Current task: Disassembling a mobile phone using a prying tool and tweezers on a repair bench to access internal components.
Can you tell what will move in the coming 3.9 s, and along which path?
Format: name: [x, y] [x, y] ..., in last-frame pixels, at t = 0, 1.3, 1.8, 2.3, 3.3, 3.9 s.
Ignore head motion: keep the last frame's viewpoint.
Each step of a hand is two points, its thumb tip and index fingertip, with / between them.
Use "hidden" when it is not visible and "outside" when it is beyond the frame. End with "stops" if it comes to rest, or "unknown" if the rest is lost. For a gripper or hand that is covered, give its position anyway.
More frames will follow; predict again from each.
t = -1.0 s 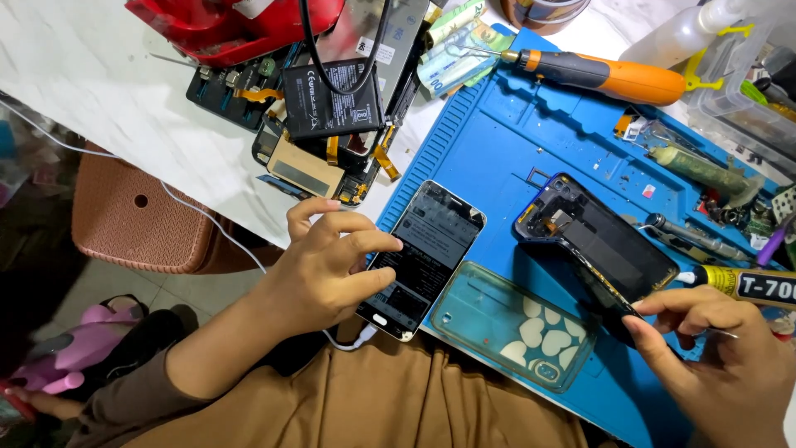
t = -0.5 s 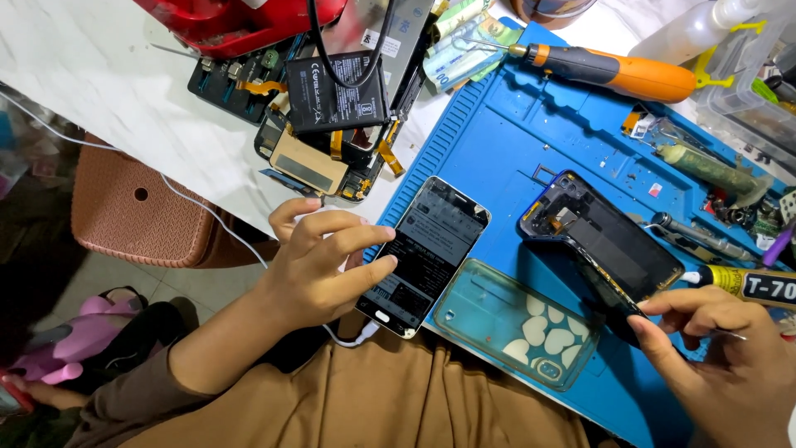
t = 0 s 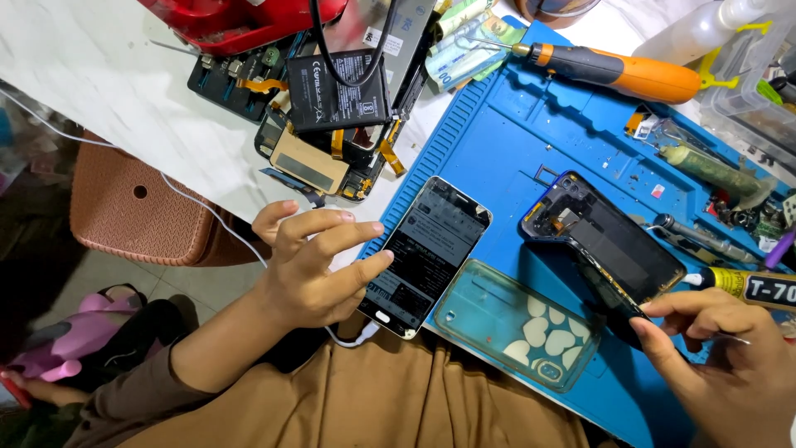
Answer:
left hand: [361, 276]/[388, 262] [378, 264]/[400, 255] [360, 271]/[398, 253] [378, 266]/[383, 288] [339, 248]/[408, 266] [398, 255]/[415, 239]
right hand: [638, 328]/[696, 332] [640, 327]/[697, 340] [639, 328]/[697, 347] [638, 326]/[698, 351] [639, 330]/[698, 344] [638, 333]/[695, 343]

